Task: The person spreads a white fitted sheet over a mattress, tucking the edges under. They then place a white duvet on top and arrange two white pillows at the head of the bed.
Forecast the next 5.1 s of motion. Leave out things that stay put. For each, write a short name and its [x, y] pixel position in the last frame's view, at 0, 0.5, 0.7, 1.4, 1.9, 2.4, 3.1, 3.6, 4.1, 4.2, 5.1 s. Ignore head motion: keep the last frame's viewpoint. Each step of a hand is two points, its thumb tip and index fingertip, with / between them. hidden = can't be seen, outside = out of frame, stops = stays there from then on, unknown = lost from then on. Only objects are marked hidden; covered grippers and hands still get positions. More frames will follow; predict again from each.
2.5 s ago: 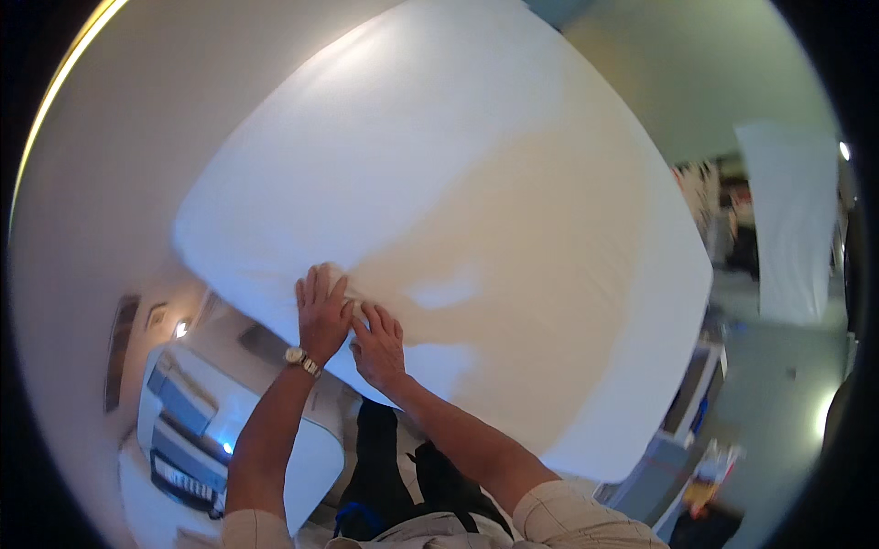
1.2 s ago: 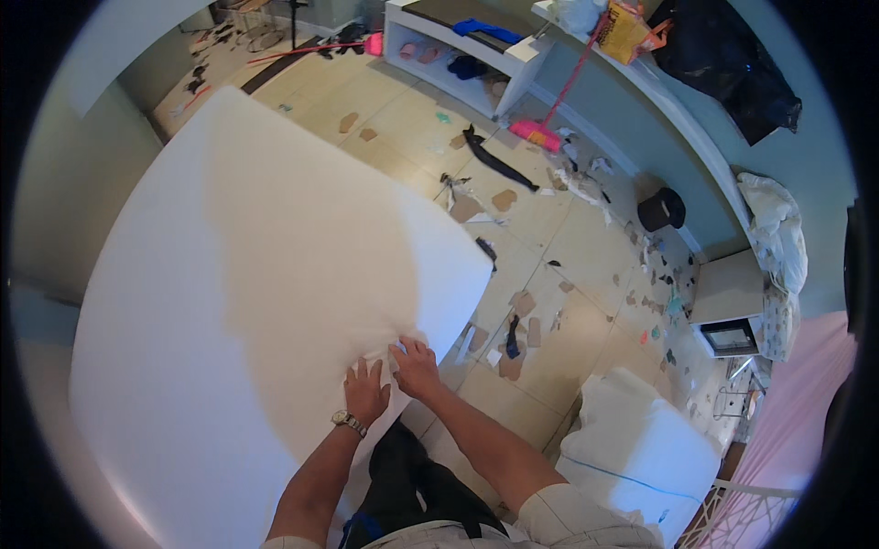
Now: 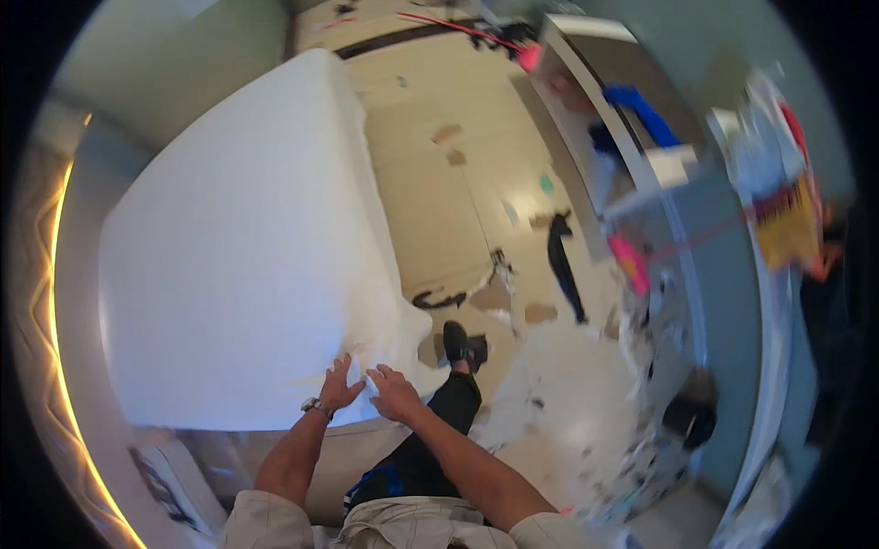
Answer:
white bed sheet: [247, 254] [240, 259] [237, 256] [224, 221] [224, 221] [223, 227] [219, 215] [203, 208] [206, 215] [199, 221] [203, 240]
left hand: [364, 386]/[344, 355] [371, 331]/[349, 328] [370, 289]/[345, 287] [330, 134]/[312, 142] [303, 79]/[289, 84] [304, 81]/[289, 91] [288, 65]/[281, 74] [267, 67]/[267, 73] [235, 78]/[242, 86] [208, 94]/[216, 101] [205, 121]/[201, 135]
right hand: [374, 401]/[370, 371] [380, 329]/[361, 310] [369, 274]/[351, 259] [335, 96]/[324, 92] [312, 68]/[301, 64] [314, 82]/[320, 87] [315, 71]/[317, 74] [303, 57]/[308, 62] [219, 90]/[223, 90] [215, 89]/[218, 90] [186, 127]/[181, 132]

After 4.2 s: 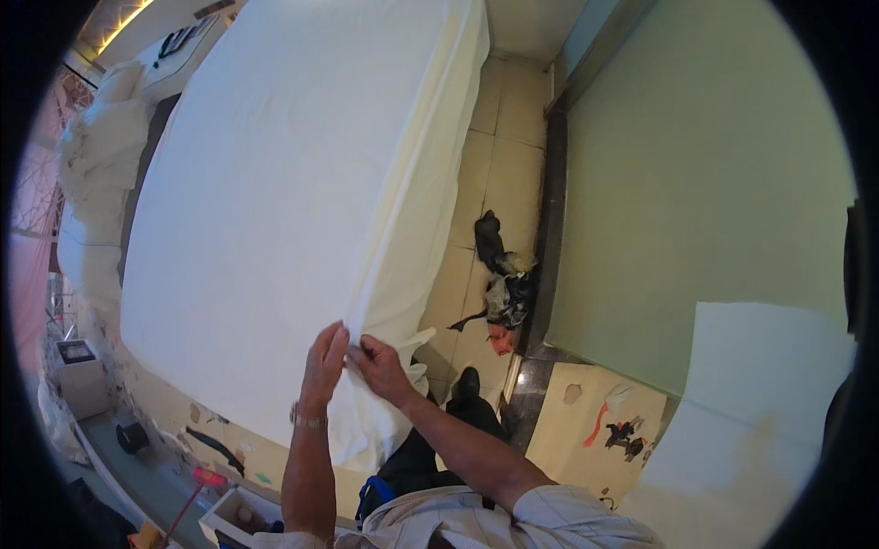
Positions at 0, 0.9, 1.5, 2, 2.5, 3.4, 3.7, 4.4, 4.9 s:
white bed sheet: [295, 206] [279, 205] [290, 205] [303, 205] [305, 173] [332, 117] [322, 120] [323, 119] [349, 93]
left hand: [344, 337]/[347, 334] [316, 305]/[301, 290] [381, 286]/[363, 269] [421, 282]/[418, 278] [439, 255]/[430, 242] [386, 121]/[387, 126] [440, 114]/[426, 103] [468, 100]/[458, 97] [473, 92]/[458, 81]
right hand: [353, 348]/[353, 351] [314, 270]/[313, 256] [383, 239]/[393, 243] [420, 245]/[423, 253] [429, 185]/[443, 184] [433, 110]/[437, 111] [445, 109]/[454, 114] [473, 75]/[473, 78] [476, 69]/[478, 64]

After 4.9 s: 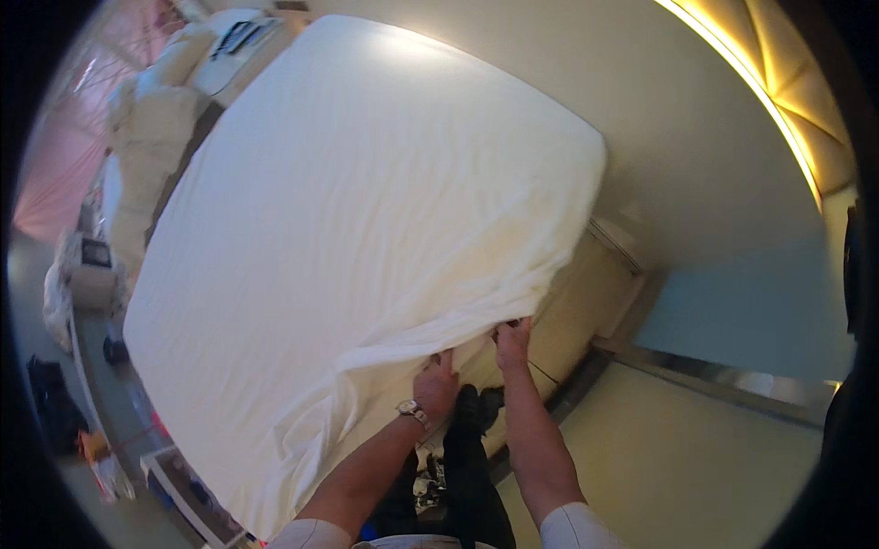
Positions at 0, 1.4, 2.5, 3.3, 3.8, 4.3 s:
white bed sheet: [364, 226] [369, 226] [296, 340] [270, 398] [247, 424] [237, 436]
left hand: [454, 376]/[447, 347] [459, 361]/[457, 366] [390, 446]/[392, 449] [389, 489]/[394, 491] [408, 500]/[412, 503] [343, 525]/[348, 524]
right hand: [497, 318]/[510, 302] [554, 293]/[554, 295] [436, 419]/[420, 409] [384, 448]/[375, 441] [375, 508]/[367, 502] [355, 515]/[347, 507]

